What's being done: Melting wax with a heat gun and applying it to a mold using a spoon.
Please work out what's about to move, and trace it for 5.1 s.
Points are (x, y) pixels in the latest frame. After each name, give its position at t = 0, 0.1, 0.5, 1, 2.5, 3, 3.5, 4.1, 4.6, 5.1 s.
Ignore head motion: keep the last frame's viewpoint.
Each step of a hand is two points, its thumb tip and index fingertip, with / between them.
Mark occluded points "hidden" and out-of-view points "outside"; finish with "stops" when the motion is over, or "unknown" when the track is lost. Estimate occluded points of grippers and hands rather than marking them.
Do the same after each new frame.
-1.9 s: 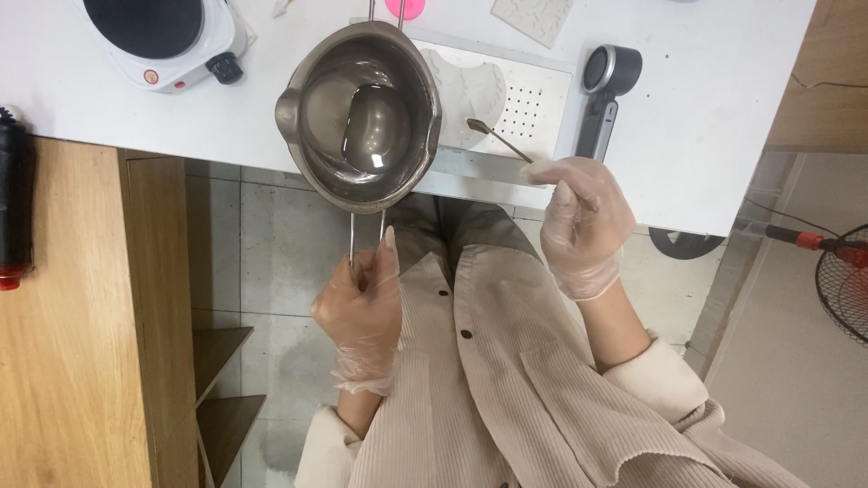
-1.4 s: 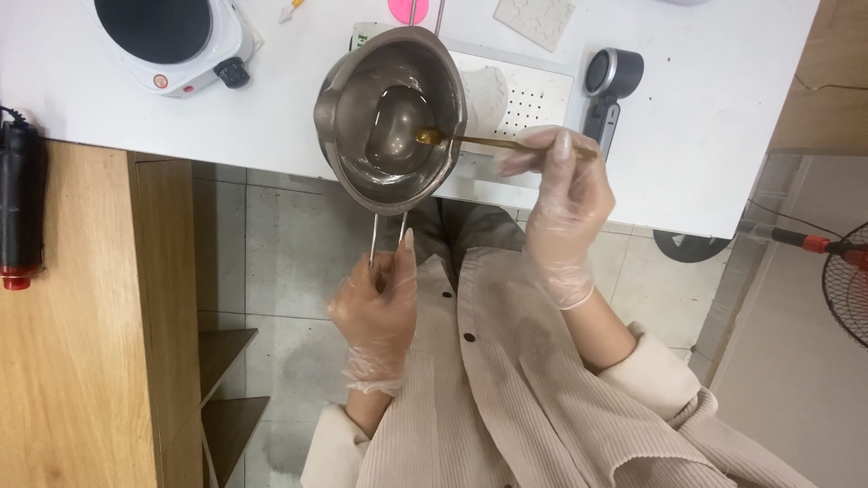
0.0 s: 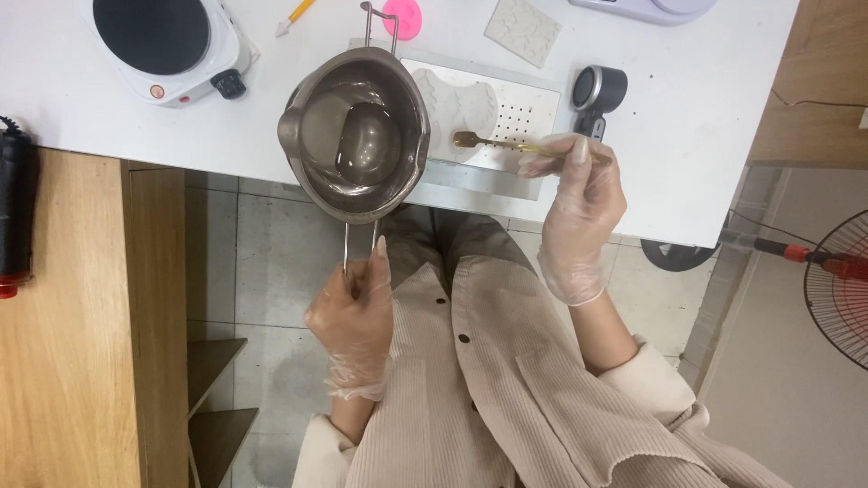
long gold spoon: (532, 148) (530, 154) (520, 169) (536, 164) (517, 160) stops
right hand: (580, 147)/(557, 145) (569, 158)/(552, 153) (546, 175)/(541, 173) (567, 165)/(558, 163) (538, 158)/(534, 163) (542, 160)/(538, 167) (543, 158)/(540, 165) (544, 158)/(542, 166) (539, 159)/(541, 170) (534, 157)/(536, 171)

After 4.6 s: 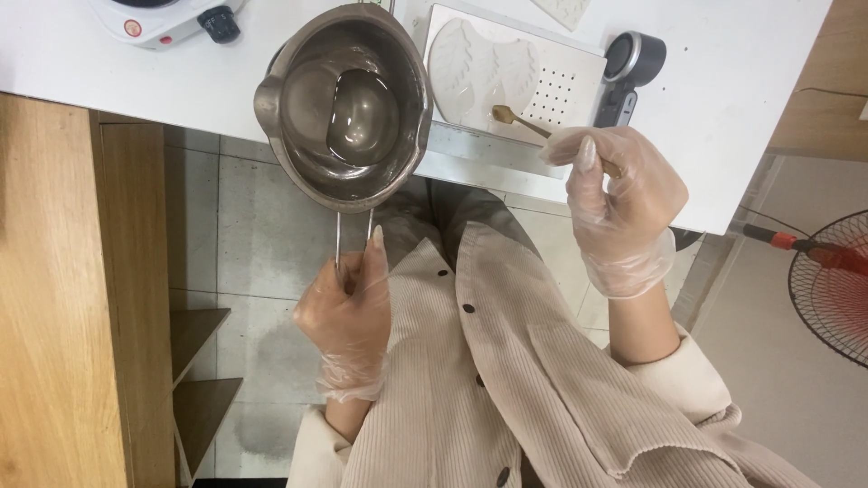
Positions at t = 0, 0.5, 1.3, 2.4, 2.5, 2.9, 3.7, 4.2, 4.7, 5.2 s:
long gold spoon: (556, 140) (550, 142) (598, 118) (567, 112) (568, 111) (569, 113) (565, 118) (555, 126) stops
right hand: (575, 138)/(573, 151) (569, 136)/(568, 152) (629, 116)/(617, 112) (594, 98)/(580, 109) (594, 96)/(581, 107) (596, 97)/(584, 111) (587, 101)/(583, 121) (573, 116)/(575, 138) (556, 116)/(566, 130) (556, 118)/(567, 136)

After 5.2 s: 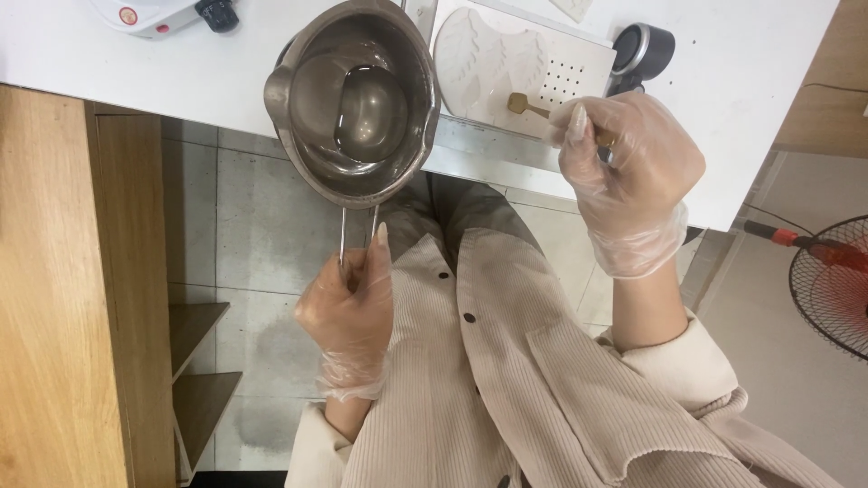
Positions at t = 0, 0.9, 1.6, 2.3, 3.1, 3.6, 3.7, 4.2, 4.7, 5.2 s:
stainless steel melting pot: (355, 104) (353, 105) (345, 114) (350, 113) (351, 114) (354, 118) (354, 117) (357, 110) (381, 130) (424, 140)
long gold spoon: (560, 118) (559, 122) (622, 100) (584, 116) (586, 113) (587, 109) (587, 108) (614, 126) (547, 166) (575, 186)
left hand: (380, 237)/(372, 266) (382, 238)/(372, 266) (378, 239)/(369, 276) (381, 241)/(371, 270) (381, 241)/(370, 276) (382, 242)/(372, 276) (382, 243)/(372, 278) (386, 239)/(374, 272) (396, 257)/(383, 284) (419, 275)/(404, 297)
right hand: (567, 109)/(578, 128) (563, 109)/(574, 131) (667, 87)/(637, 93) (607, 93)/(589, 109) (617, 88)/(598, 103) (618, 81)/(598, 100) (619, 79)/(597, 99) (679, 102)/(639, 117) (618, 168)/(575, 153) (640, 210)/(589, 183)

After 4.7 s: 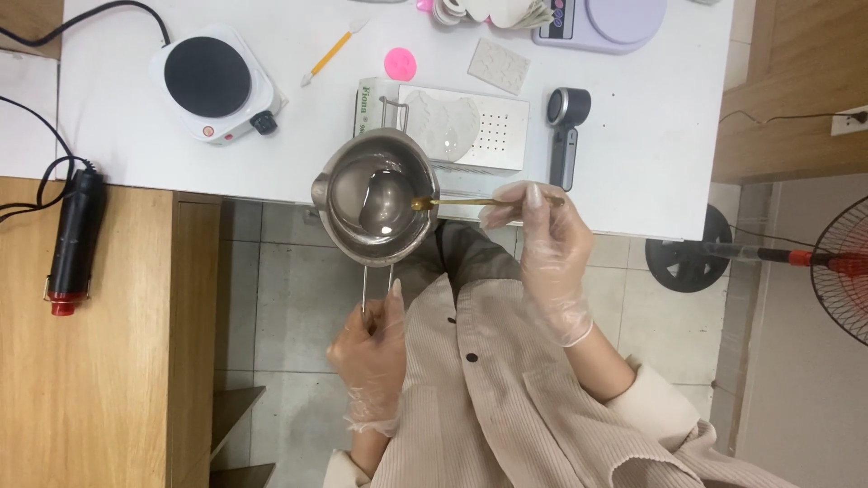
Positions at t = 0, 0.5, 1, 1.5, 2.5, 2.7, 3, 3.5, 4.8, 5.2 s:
stainless steel melting pot: (377, 198) (404, 198) (370, 198) (379, 189) (357, 176) (357, 180) (359, 179) (372, 170) (366, 164) (368, 162)
long gold spoon: (488, 202) (507, 212) (466, 197) (456, 187) (525, 153) (516, 150) (503, 157) (485, 159) (503, 148) (507, 162)
left hand: (396, 292)/(389, 317) (412, 301)/(404, 322) (399, 294)/(392, 321) (401, 293)/(393, 316) (386, 274)/(379, 301) (387, 275)/(380, 305) (385, 274)/(380, 300) (389, 266)/(380, 297) (385, 264)/(378, 288) (386, 265)/(380, 287)
right hand: (534, 195)/(509, 192) (554, 221)/(521, 210) (516, 191)/(487, 189) (500, 169)/(475, 177) (576, 131)/(548, 147) (565, 129)/(539, 144) (541, 150)/(525, 153) (533, 151)/(515, 153) (547, 127)/(522, 142) (542, 161)/(533, 161)

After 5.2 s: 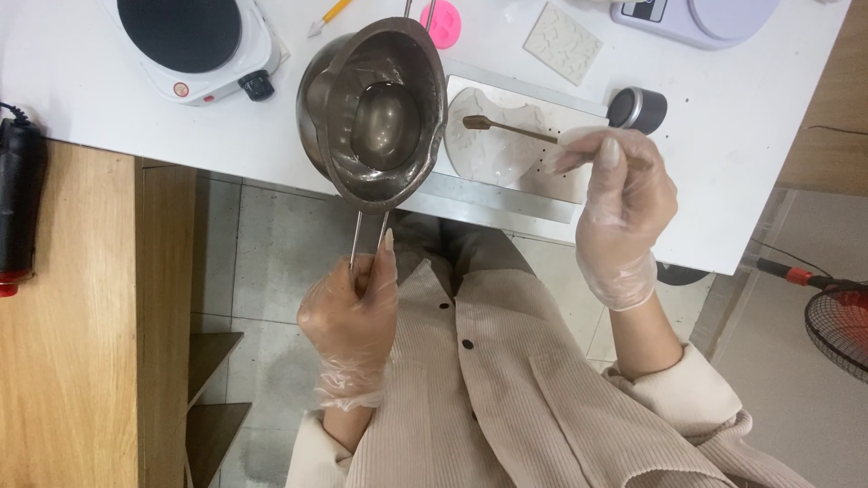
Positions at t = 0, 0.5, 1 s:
stainless steel melting pot: (374, 115) (388, 116) (402, 118)
long gold spoon: (556, 140) (514, 127) (499, 121)
right hand: (604, 147)/(588, 142) (568, 128)/(549, 121) (564, 95)/(528, 111)

